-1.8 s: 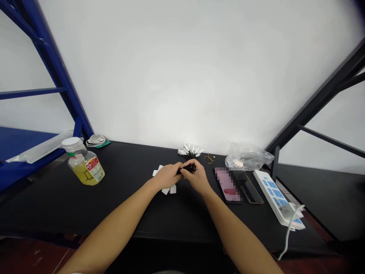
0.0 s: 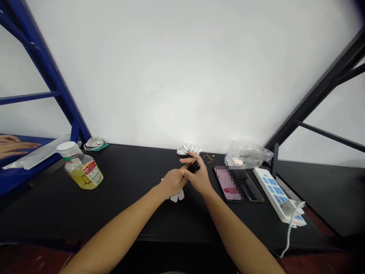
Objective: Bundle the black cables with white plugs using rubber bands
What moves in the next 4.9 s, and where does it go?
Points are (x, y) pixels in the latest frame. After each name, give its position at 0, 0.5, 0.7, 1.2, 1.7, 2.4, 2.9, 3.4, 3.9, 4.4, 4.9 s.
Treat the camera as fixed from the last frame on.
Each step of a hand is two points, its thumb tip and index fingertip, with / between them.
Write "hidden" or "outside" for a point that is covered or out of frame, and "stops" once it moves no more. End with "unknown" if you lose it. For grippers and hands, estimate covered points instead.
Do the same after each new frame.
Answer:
bundle of black cables with white plugs: (182, 179) (174, 171) (180, 174) (182, 172) (183, 172) (182, 173) (180, 177) (175, 179) (176, 176) (173, 174) (176, 174)
yellow rubber band: (189, 165) (181, 167) (190, 165) hidden hidden hidden hidden hidden (182, 169) (186, 165) (190, 162)
left hand: (191, 174)/(192, 173) (179, 157)/(179, 163) (185, 163)/(184, 169) (188, 168)/(188, 170) (187, 169)/(186, 172) (186, 169)/(183, 174) (187, 170)/(184, 179) (187, 169)/(180, 172) (184, 168)/(183, 167) (176, 157)/(176, 165) (184, 162)/(184, 159)
right hand: (181, 170)/(188, 152) (183, 170)/(183, 159) (197, 159)/(196, 156) (194, 160)/(196, 154) (196, 156)/(192, 153) (190, 164)/(193, 150) (182, 170)/(184, 161) (180, 177)/(178, 176) (186, 172)/(185, 175) (177, 174)/(178, 177) (197, 156)/(196, 164)

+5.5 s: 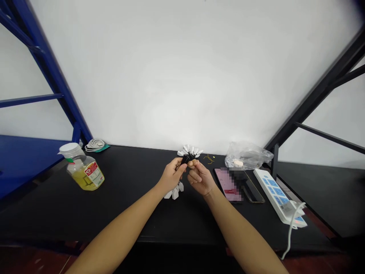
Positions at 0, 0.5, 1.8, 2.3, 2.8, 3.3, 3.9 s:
bundle of black cables with white plugs: (179, 173) (179, 174) (181, 180) (180, 182) (179, 183) (178, 182) (178, 180)
left hand: (186, 164)/(186, 163) (187, 168)/(186, 164) (187, 169)/(189, 170) (187, 169)/(190, 167) (186, 171)/(186, 171) (184, 174)/(183, 180) (183, 165)/(182, 171)
right hand: (196, 161)/(194, 166) (195, 164)/(195, 163) (191, 165)/(190, 161) (194, 164)/(193, 165) (190, 165)/(192, 164) (183, 169)/(185, 168) (182, 170)/(183, 168)

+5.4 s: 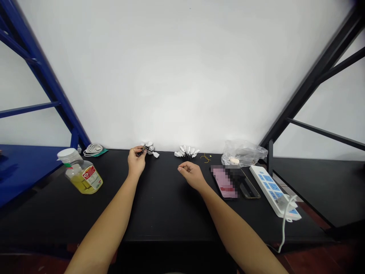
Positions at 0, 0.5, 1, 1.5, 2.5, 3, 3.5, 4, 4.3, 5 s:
bundle of black cables with white plugs: (186, 155) (186, 155) (187, 156) (187, 157) (170, 165) (171, 169) (169, 170) (168, 171) stops
left hand: (145, 150)/(141, 151) (150, 165)/(153, 163) (145, 171)/(151, 167) (161, 169)/(161, 160) (177, 176)/(182, 171) (182, 179)/(180, 174) (186, 182)/(178, 176) (188, 182)/(177, 177) (184, 172)/(173, 173) (181, 175)/(177, 174)
right hand: (179, 168)/(179, 169) (178, 171)/(178, 171) (189, 166)/(189, 164) (186, 174)/(186, 172) (178, 178)/(179, 173) (181, 167)/(185, 175) (179, 166)/(184, 174) (181, 163)/(185, 172) (181, 164)/(181, 170) (180, 168)/(187, 171)

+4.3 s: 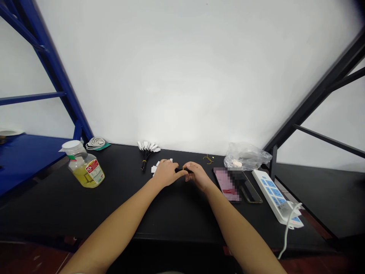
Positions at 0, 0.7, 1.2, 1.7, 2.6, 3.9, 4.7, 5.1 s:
bundle of black cables with white plugs: (170, 168) (169, 170) (169, 171) (168, 170) (168, 172) (167, 169) (176, 162) (187, 157)
left hand: (187, 172)/(176, 173) (184, 174)/(179, 174) (188, 177)/(179, 178) (185, 175)/(181, 176) (189, 176)/(180, 177) (187, 172)/(178, 172) (188, 166)/(185, 165) (190, 164)/(193, 166)
right hand: (185, 164)/(184, 169) (184, 168)/(190, 171) (181, 170)/(188, 174) (181, 167)/(188, 172) (181, 167)/(189, 172) (186, 166)/(188, 167) (187, 181)/(189, 181) (183, 188)/(185, 187)

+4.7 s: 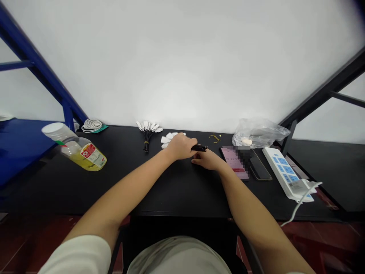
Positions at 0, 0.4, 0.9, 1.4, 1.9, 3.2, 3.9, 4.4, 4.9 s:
bundle of black cables with white plugs: (148, 134) (148, 134) (148, 134) (151, 133) (159, 132) (178, 145) (178, 146) stops
bundle of black cables with white plugs: (182, 144) (194, 136) (197, 134) stops
left hand: (196, 147)/(191, 146) (197, 144)/(200, 145) (174, 142)/(180, 131) (155, 139)/(150, 138) (166, 135)/(154, 125) (186, 154)/(188, 152) (185, 156)/(188, 155) (186, 156)/(184, 157) (189, 159)/(182, 159)
right hand: (194, 161)/(196, 161) (190, 168)/(192, 168) (192, 171)/(194, 170) (191, 170)/(194, 168) (186, 169)/(190, 163) (188, 155)/(193, 154) (187, 155)/(192, 155) (186, 154)/(191, 154) (187, 156)/(195, 156)

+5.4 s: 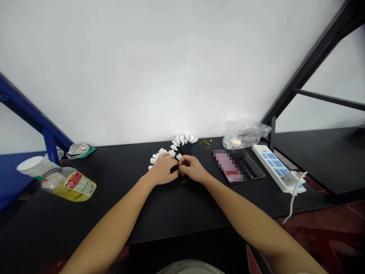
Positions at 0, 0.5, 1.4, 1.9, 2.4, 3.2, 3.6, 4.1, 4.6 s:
left hand: (178, 171)/(177, 170) (182, 170)/(178, 169) (183, 172)/(177, 170) (182, 171)/(183, 169) (182, 172)/(180, 173) (183, 168)/(175, 169) (182, 166)/(169, 169) stops
right hand: (181, 169)/(180, 167) (176, 158)/(182, 166) (176, 160)/(190, 165) (178, 158)/(185, 166) (177, 160)/(187, 167) (177, 159)/(186, 162) (180, 156)/(179, 163) (177, 162)/(179, 165) (178, 165)/(181, 166)

